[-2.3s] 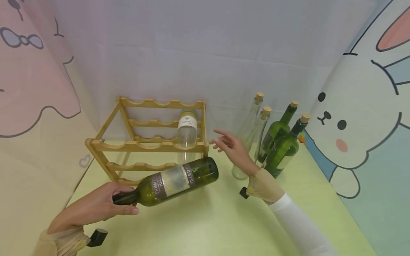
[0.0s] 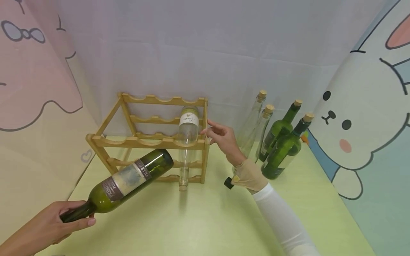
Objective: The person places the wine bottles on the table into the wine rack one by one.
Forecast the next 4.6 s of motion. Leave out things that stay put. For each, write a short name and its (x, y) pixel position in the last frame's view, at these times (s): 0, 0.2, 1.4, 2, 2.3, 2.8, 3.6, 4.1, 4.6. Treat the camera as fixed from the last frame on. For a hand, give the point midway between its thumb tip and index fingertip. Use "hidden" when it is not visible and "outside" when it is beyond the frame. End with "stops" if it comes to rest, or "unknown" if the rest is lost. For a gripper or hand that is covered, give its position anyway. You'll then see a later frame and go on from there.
green wine bottle with purple label: (119, 185) (117, 185) (121, 187) (129, 183) (134, 180) (141, 179) (146, 173) (150, 165) (153, 156)
left hand: (94, 217) (93, 216) (101, 218) (112, 220) (120, 219) (136, 217) (143, 212) (146, 207) (151, 197)

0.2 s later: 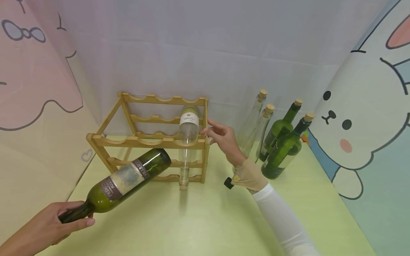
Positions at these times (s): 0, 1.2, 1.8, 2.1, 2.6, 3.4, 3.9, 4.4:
green wine bottle with purple label: (117, 184) (121, 186) (129, 182) (134, 179) (141, 178) (146, 172) (151, 165) (154, 156)
left hand: (93, 215) (102, 217) (112, 220) (120, 219) (136, 217) (143, 211) (146, 207) (151, 197)

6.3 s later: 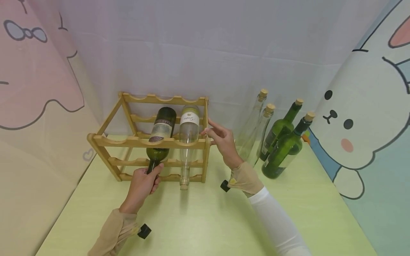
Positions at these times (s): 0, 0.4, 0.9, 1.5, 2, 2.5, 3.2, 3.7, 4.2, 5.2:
left hand: (160, 171) (161, 171) (161, 169) (160, 174) (161, 168) (161, 170) (140, 176) (135, 173) (178, 170) (232, 184)
right hand: (206, 123) (206, 123) (206, 124) (206, 124) (206, 123) (207, 125) (244, 168) (256, 167) (249, 163) (241, 163)

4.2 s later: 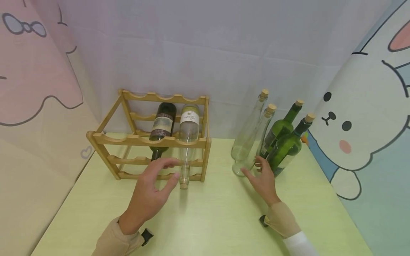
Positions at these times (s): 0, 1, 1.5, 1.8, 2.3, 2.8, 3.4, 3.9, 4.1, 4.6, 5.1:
clear unlabeled glass bottle with cork: (254, 144) (254, 144) (256, 146) (259, 151) (266, 157) (272, 165) (274, 172) (274, 177) (273, 181) (269, 189) (262, 198)
left hand: (178, 169) (232, 183) (232, 186) (232, 186) (231, 190) (230, 190) (231, 190) (234, 192) (234, 192) (232, 193) (234, 188)
right hand: (248, 162) (240, 163) (242, 165) (245, 169) (250, 176) (259, 182) (267, 186) (275, 188) (277, 189) (280, 193) (282, 195)

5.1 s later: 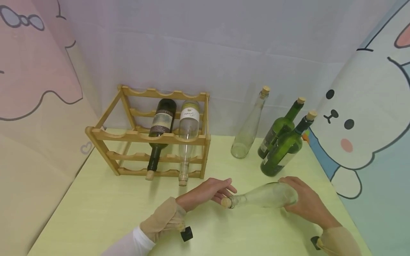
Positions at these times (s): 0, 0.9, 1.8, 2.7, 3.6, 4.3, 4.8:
clear unlabeled glass bottle with cork: (261, 196) (257, 203) (255, 206) (253, 202) (237, 200) (216, 189) (199, 182)
left hand: (233, 186) (241, 209) (231, 226) (223, 224) (201, 219) (182, 209) (164, 205)
right hand: (281, 194) (281, 197) (277, 202) (282, 191) (284, 186) (279, 183) (269, 177)

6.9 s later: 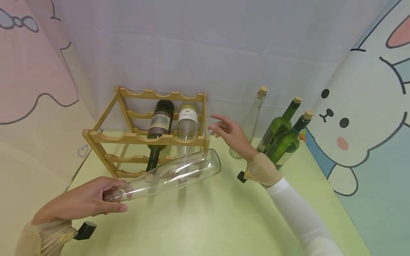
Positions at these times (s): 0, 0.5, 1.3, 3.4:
clear unlabeled glass bottle with cork: (161, 179) (150, 183) (128, 187) hidden
left hand: (126, 205) (117, 208) (95, 217) unknown

